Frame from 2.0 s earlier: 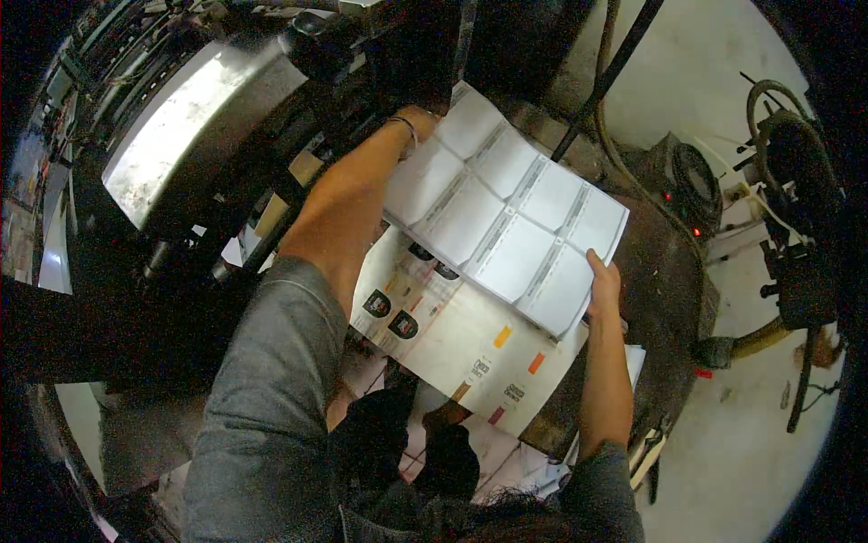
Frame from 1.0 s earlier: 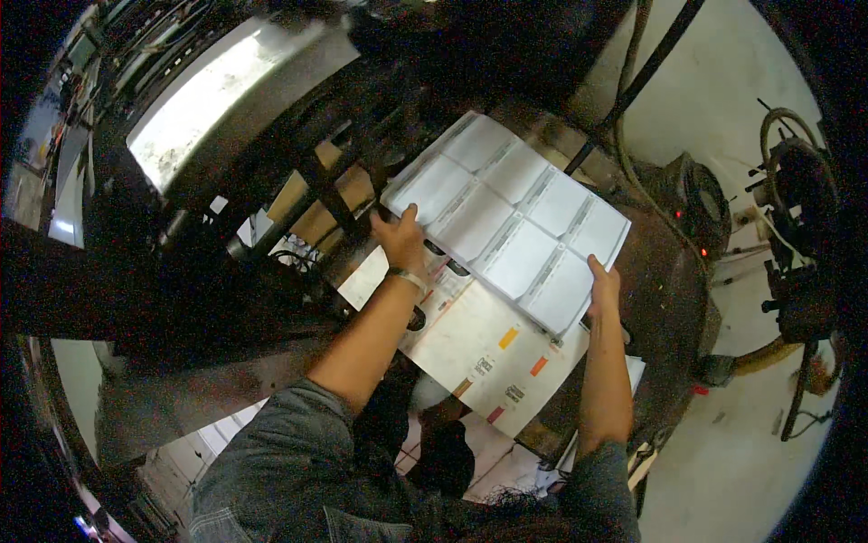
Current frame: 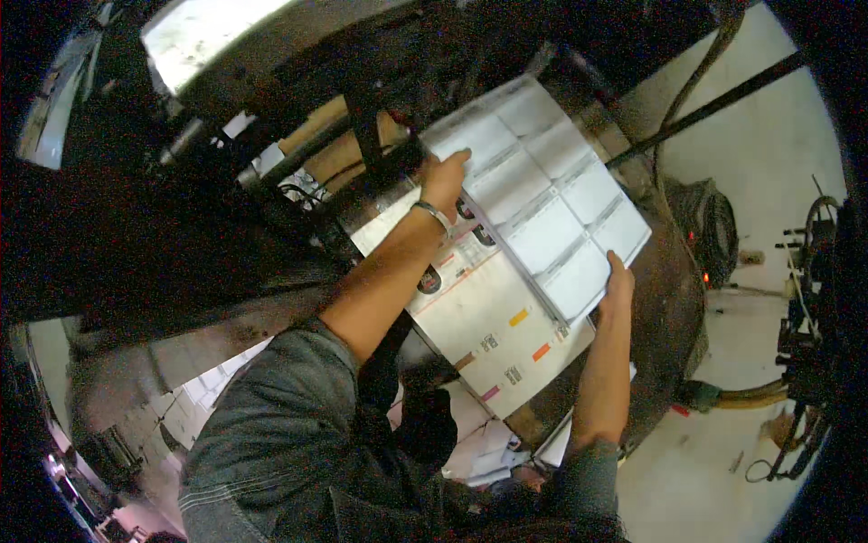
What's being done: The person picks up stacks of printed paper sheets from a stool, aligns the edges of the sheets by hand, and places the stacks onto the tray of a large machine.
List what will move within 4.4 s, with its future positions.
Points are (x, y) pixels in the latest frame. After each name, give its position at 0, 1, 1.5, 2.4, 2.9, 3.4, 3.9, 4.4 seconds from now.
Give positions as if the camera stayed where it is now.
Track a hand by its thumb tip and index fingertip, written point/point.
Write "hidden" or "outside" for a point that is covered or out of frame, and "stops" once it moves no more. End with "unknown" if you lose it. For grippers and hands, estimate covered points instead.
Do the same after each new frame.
stack of printed white sheets: (542, 194) (532, 187) (530, 173) stops
adjustable metal wrench: hidden (602, 463) (602, 463) (602, 463) (587, 461) (535, 398) (541, 384) (541, 384)
flat wooden block: (616, 481) (616, 481) (616, 481) (616, 481) (616, 481) (616, 481) (606, 469) (634, 431)
left hand: (463, 148)/(451, 151) (448, 126)/(457, 125) (449, 121)/(454, 118) (436, 104)/(438, 121) (434, 103)/(428, 119) (450, 104)/(437, 119) (438, 94)/(434, 111) (449, 107)/(436, 128)
right hand: (610, 250)/(606, 251) (602, 244)/(602, 241) (572, 310)/(630, 290) (600, 443)/(617, 446) (557, 473)/(564, 479) (524, 433)/(536, 433) (571, 469)/(596, 470) (573, 418)/(600, 419)

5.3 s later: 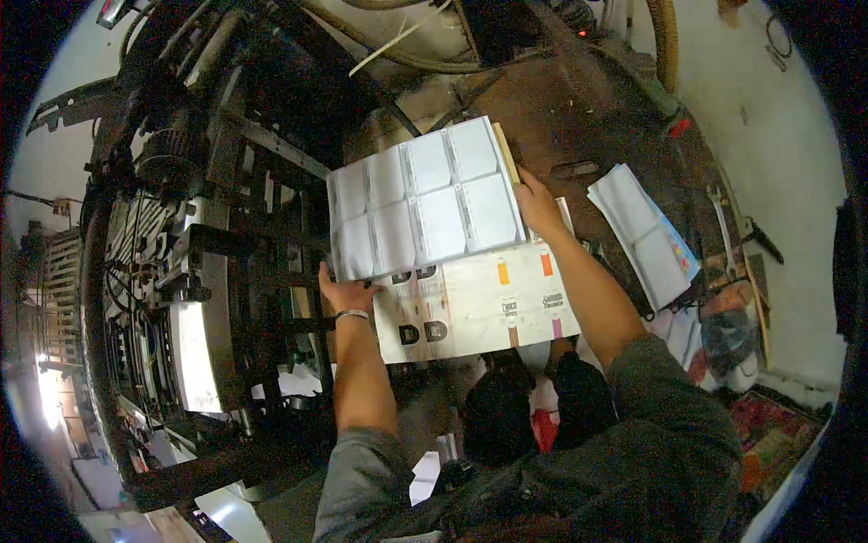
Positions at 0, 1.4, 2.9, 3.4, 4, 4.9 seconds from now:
flat wooden block: (506, 155) (505, 164) (499, 174) (586, 168) (719, 242) (710, 313)
left hand: (322, 265)/(347, 261) (336, 269)/(347, 261) (363, 280)/(356, 292) (368, 274)/(354, 283) (477, 420)/(466, 397) (455, 502)/(443, 496)
right hand: (518, 186)/(521, 169) (513, 195)/(522, 166) (512, 212)/(519, 180) (601, 182)/(605, 169) (727, 265)/(734, 258) (563, 373)/(561, 343)

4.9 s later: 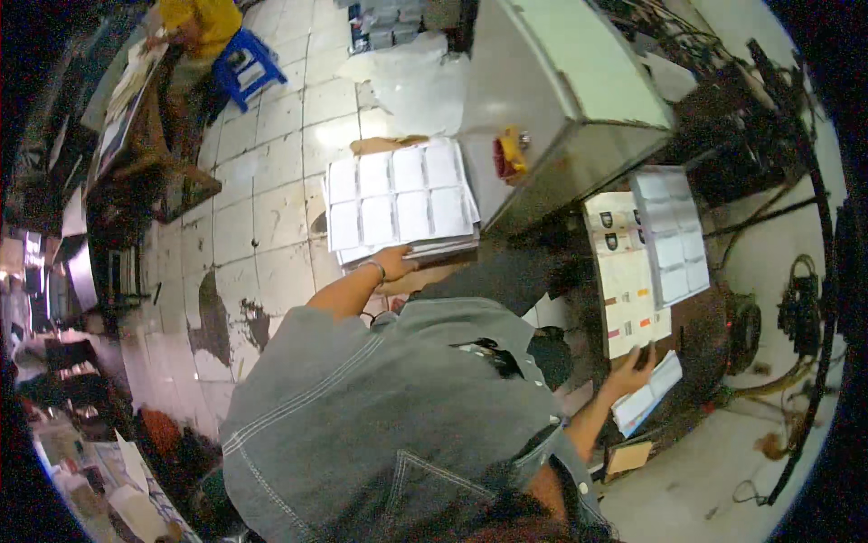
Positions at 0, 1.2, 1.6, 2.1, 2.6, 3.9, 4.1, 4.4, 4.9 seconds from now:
left hand: (417, 266)/(408, 250) (328, 265)/(333, 270) (347, 265)/(343, 267) (350, 266)/(342, 266) (348, 268)/(342, 268) (343, 256)/(349, 269) (339, 261)/(340, 265) (339, 259)/(338, 277) (340, 253)/(341, 272)
right hand: (638, 347)/(652, 342) (597, 89)/(598, 59) (594, 86)/(595, 59) (597, 82)/(593, 56) (605, 82)/(600, 55) (601, 88)/(602, 62) (568, 68)/(586, 50) (576, 80)/(586, 57) (581, 89)/(591, 56)

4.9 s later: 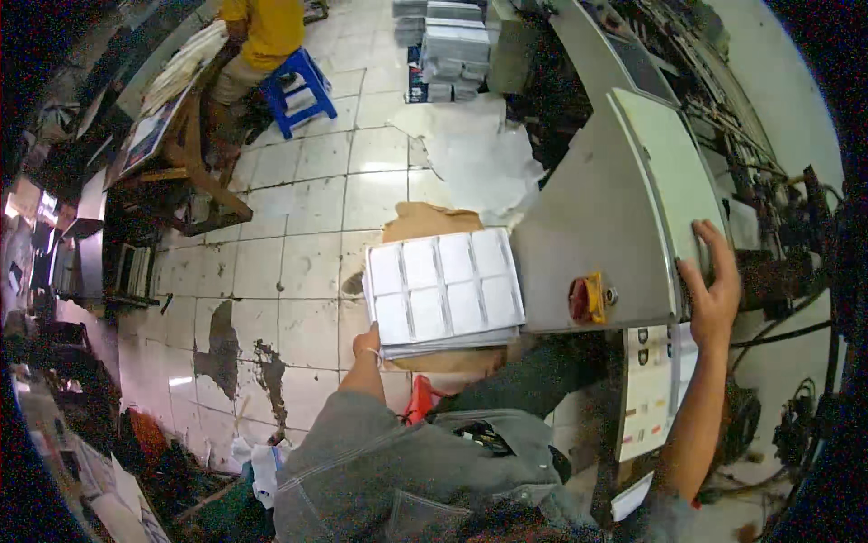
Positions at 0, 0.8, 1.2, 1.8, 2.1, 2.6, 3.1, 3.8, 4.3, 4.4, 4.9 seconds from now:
stack of printed white sheets: (442, 285) (450, 287) (473, 293) (458, 282) (454, 277) (433, 244) (446, 284) (529, 310) (709, 156) (715, 135) (796, 113)
left hand: (375, 324)/(372, 341) (391, 318)/(399, 319) (416, 312)/(415, 309) (429, 315)/(417, 314) (427, 300)/(420, 301) (395, 212)/(387, 193) (358, 244)/(387, 167) (427, 304)/(377, 126) unknown
right hand: (687, 265)/(703, 227) (688, 256)/(701, 230) (691, 253)/(707, 228) (683, 266)/(702, 242) (686, 268)/(705, 244) (688, 264)/(710, 234) (503, 350)/(548, 297) (574, 387)/(597, 330) unknown

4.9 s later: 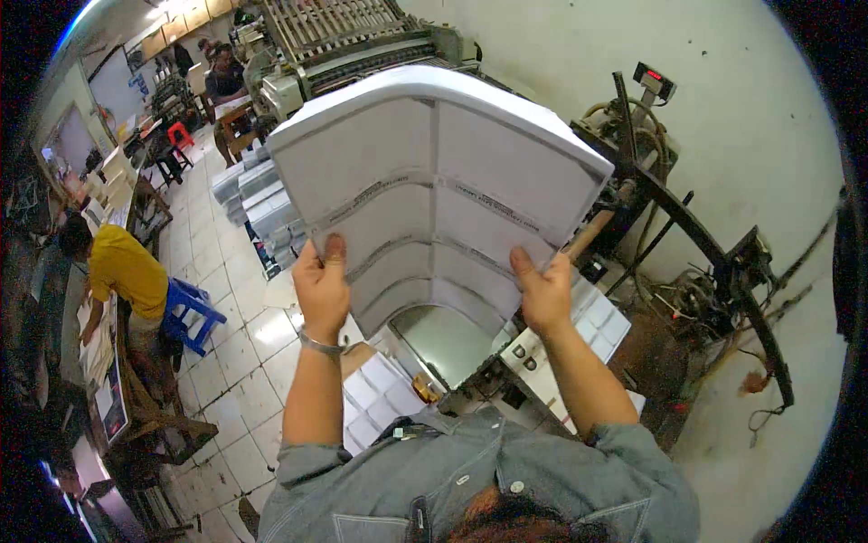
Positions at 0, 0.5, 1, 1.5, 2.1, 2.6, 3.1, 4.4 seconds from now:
stack of printed white sheets: (434, 217) (419, 220) (418, 221) (426, 223) (430, 232) (412, 202) (420, 208) (435, 226)
left hand: (328, 238)/(330, 225) (305, 256)/(300, 228) (291, 231)/(302, 220) (309, 243)/(305, 219) (310, 253)/(313, 238) (289, 238)/(296, 222) (291, 229)/(306, 217) (340, 250)/(338, 236)
right hand: (509, 248)/(514, 231) (512, 261)/(522, 231) (510, 232)/(512, 214) (514, 265)/(522, 239) (510, 283)/(517, 247) (500, 267)/(500, 236) (513, 260)/(510, 241) (505, 273)/(516, 249)

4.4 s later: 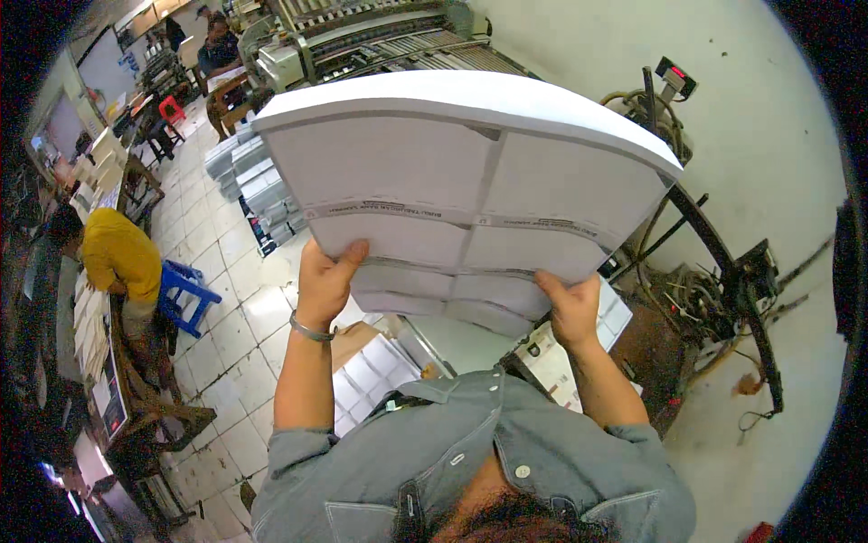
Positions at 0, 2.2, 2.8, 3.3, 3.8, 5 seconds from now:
stack of printed white sheets: (471, 224) (520, 222) (530, 235) (485, 288) (488, 278) (485, 294)
left hand: (363, 245)/(360, 229) (384, 270)/(396, 256) (389, 187)/(392, 188) (340, 252)/(335, 242) (355, 260)/(342, 233) (358, 270)/(345, 239)

